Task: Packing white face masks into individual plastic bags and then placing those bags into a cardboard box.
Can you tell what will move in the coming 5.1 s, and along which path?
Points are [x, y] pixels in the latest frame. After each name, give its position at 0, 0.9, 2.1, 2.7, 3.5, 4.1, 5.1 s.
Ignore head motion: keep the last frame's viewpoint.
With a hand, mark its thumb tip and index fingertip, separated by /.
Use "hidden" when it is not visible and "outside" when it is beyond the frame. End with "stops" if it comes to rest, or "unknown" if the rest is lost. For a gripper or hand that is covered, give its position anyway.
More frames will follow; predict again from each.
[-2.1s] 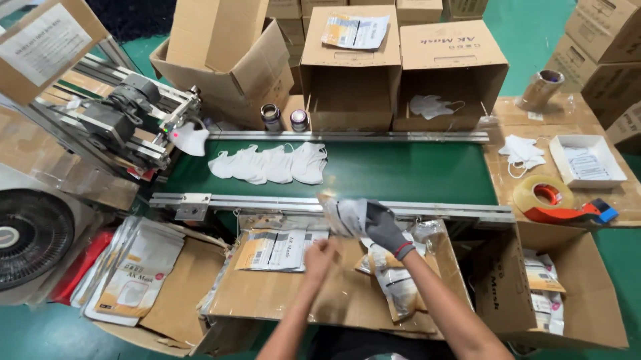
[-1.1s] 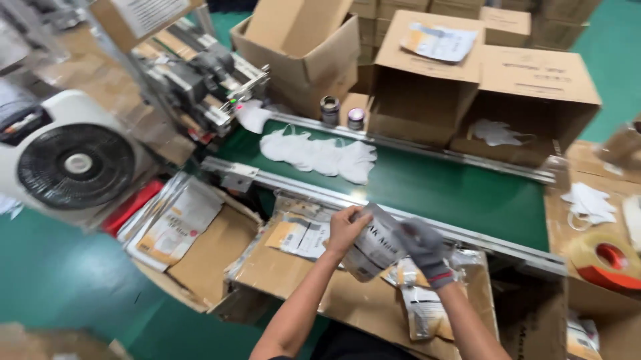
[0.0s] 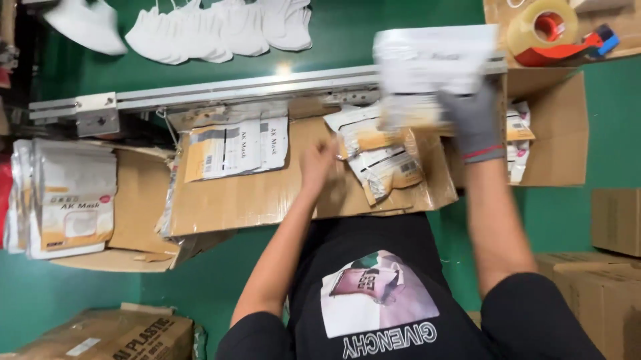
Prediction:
white and orange AK Mask bag: [435, 76] [365, 140] stops
bunch of white face masks: [245, 27] [245, 27] outside [240, 26] [250, 33] [238, 38] [262, 29]
left hand: [340, 140]/[338, 150] [267, 86]/[267, 86] [275, 31]/[263, 23] [241, 53]/[230, 47] [249, 62]/[242, 55] [237, 82]/[242, 65] [271, 73]/[255, 41]
right hand: [434, 95]/[438, 76] [345, 38]/[367, 39] [292, 12]/[295, 6] [272, 9]/outside [264, 41]/[261, 38] [261, 40]/[257, 44] [276, 59]/[276, 16]

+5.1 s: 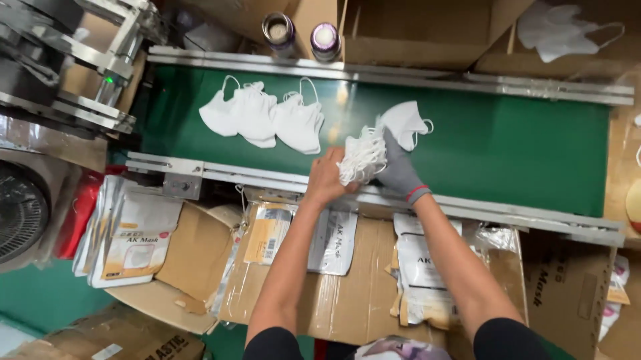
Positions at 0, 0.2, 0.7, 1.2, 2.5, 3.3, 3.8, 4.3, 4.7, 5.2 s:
white and orange AK Mask bag: [275, 236] [275, 236] [275, 236] [275, 236] [275, 236] [277, 242] [346, 317] [406, 272] [416, 310] outside
bunch of white face masks: [363, 157] [360, 158] [352, 143] [338, 146] [405, 133] [332, 230] [387, 263] hidden hidden hidden
single white face mask: [404, 124] [404, 124] [404, 124] [390, 140] hidden hidden hidden hidden hidden hidden
left hand: [355, 185]/[348, 153] [348, 170]/[351, 157] [350, 167]/[345, 155] [347, 162]/[340, 153] [341, 199]/[332, 183] [324, 237]/[323, 235] [373, 245]/[372, 243] [394, 263]/[406, 251] [364, 240]/[360, 238] [404, 261]/[395, 266]
right hand: [363, 170]/[374, 128] [374, 159]/[388, 122] [378, 150]/[380, 145] [400, 134]/[406, 134] [399, 152]/[404, 126] [346, 229]/[340, 222] [378, 242]/[385, 225] [417, 236]/[414, 217] [403, 266]/[414, 259] [407, 292]/[401, 274]

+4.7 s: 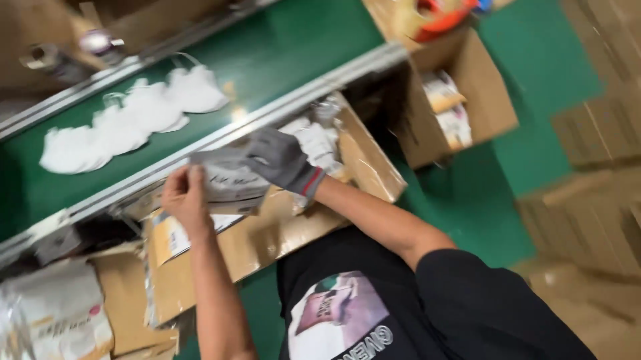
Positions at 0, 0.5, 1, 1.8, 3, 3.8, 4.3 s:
white and orange AK Mask bag: [319, 155] [319, 155] [319, 155] [322, 188] [423, 153] hidden hidden
white and orange AK Mask bag: [230, 180] [249, 180] [299, 141] [287, 154] [425, 118] [421, 162] [446, 129]
pile of filled AK Mask bags: [303, 135] [303, 135] [303, 135] [307, 183] [427, 170] [415, 176] [430, 159]
left hand: [203, 168]/[201, 169] [209, 153]/[209, 162] [236, 158]/[212, 148] [309, 188]/[273, 157] [385, 113]/[391, 103] [402, 161]/[403, 156] [436, 131]/[433, 124]
right hand: [239, 166]/[249, 157] [229, 176]/[230, 169] [309, 128]/[309, 113] [289, 141]/[304, 133] [433, 128]/[450, 120] [390, 179]/[390, 181] [423, 150]/[436, 150]

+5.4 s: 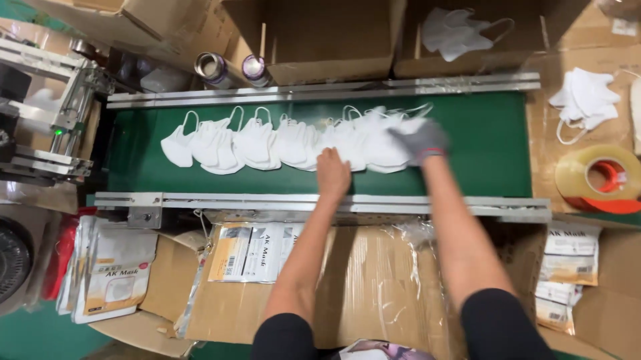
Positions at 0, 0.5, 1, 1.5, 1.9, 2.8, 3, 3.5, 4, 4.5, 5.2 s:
bunch of white face masks: [366, 142] [380, 138] [371, 122] [366, 160] [380, 151] [390, 211] [380, 243] [389, 251] [371, 252] [373, 244] [378, 238]
left hand: [348, 161]/[337, 149] [345, 145]/[333, 136] [369, 163]/[362, 139] [360, 179]/[350, 153] [356, 171]/[329, 141] [348, 215]/[345, 204] [335, 240]/[338, 227] [350, 245]/[349, 239] [360, 244]/[355, 229] [372, 262]/[367, 231] [369, 256]/[361, 234]
right hand: [392, 133]/[419, 134] [388, 145]/[396, 131] [368, 146]/[396, 118] [377, 172]/[377, 139] [384, 160]/[390, 140] [443, 195]/[446, 185] [467, 220]/[455, 206] [440, 231]/[432, 218] [394, 243]/[413, 223] [379, 262]/[387, 221] [384, 248]/[381, 224]

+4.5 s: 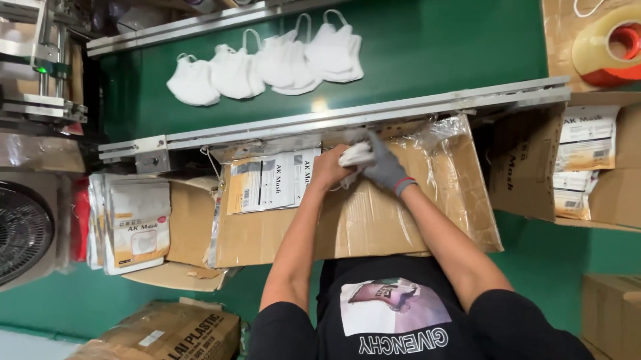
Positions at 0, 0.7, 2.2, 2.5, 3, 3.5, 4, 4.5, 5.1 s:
bunch of white face masks: [356, 158] [359, 143] [312, 189] [311, 190] [330, 174] [357, 188] [397, 130] [341, 140] [338, 156]
white and orange AK Mask bag: [262, 185] [262, 185] [262, 185] [262, 185] [262, 185] [262, 185] [255, 164] [247, 171] [302, 166]
left hand: [356, 174]/[349, 147] [351, 164]/[342, 145] [306, 200]/[281, 199] [309, 196]/[284, 190] [323, 187]/[314, 172] [364, 192]/[354, 163] [273, 161]/[274, 163] [268, 160]/[269, 162] [331, 153]/[328, 151]
right hand: [363, 174]/[367, 134] [365, 154]/[360, 132] [323, 183]/[328, 162] [320, 189]/[321, 164] [334, 189]/[339, 156] [364, 193]/[359, 158] [372, 159]/[377, 139] [346, 142]/[343, 138] [341, 153]/[348, 135]

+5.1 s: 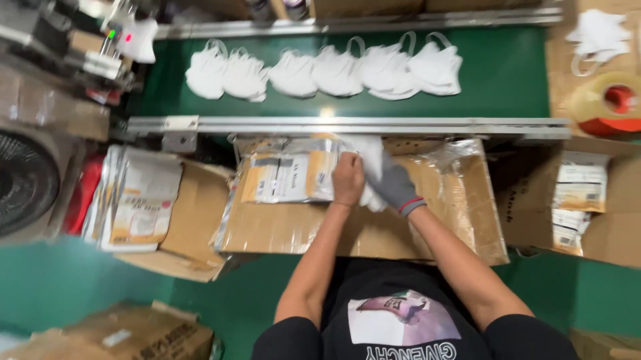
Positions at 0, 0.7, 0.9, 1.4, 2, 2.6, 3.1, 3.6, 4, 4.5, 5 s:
white and orange AK Mask bag: [335, 168] [403, 150] [387, 163] [389, 173] [403, 173] stops
bunch of white face masks: [379, 70] [379, 70] [379, 70] [379, 70] [438, 81] [402, 48] [466, 63] [391, 68] [378, 75] [389, 103] [402, 114]
left hand: [363, 161]/[361, 160] [396, 163]/[387, 158] [387, 139]/[384, 135] [382, 133]/[379, 133] [388, 106]/[387, 103] [399, 86]/[396, 80] [397, 74]/[383, 71] [394, 88]/[389, 74] [388, 78]/[381, 70] [396, 108]/[393, 81] [295, 178]/[293, 176]
right hand: [370, 166]/[378, 151] [402, 156]/[407, 134] [402, 156]/[403, 154] [404, 188]/[403, 187] [487, 79]/[516, 73] [419, 41]/[420, 40] [467, 63]/[474, 56] [422, 81]/[430, 56] [412, 86]/[419, 67] [397, 108]/[403, 77] [406, 114]/[416, 99]

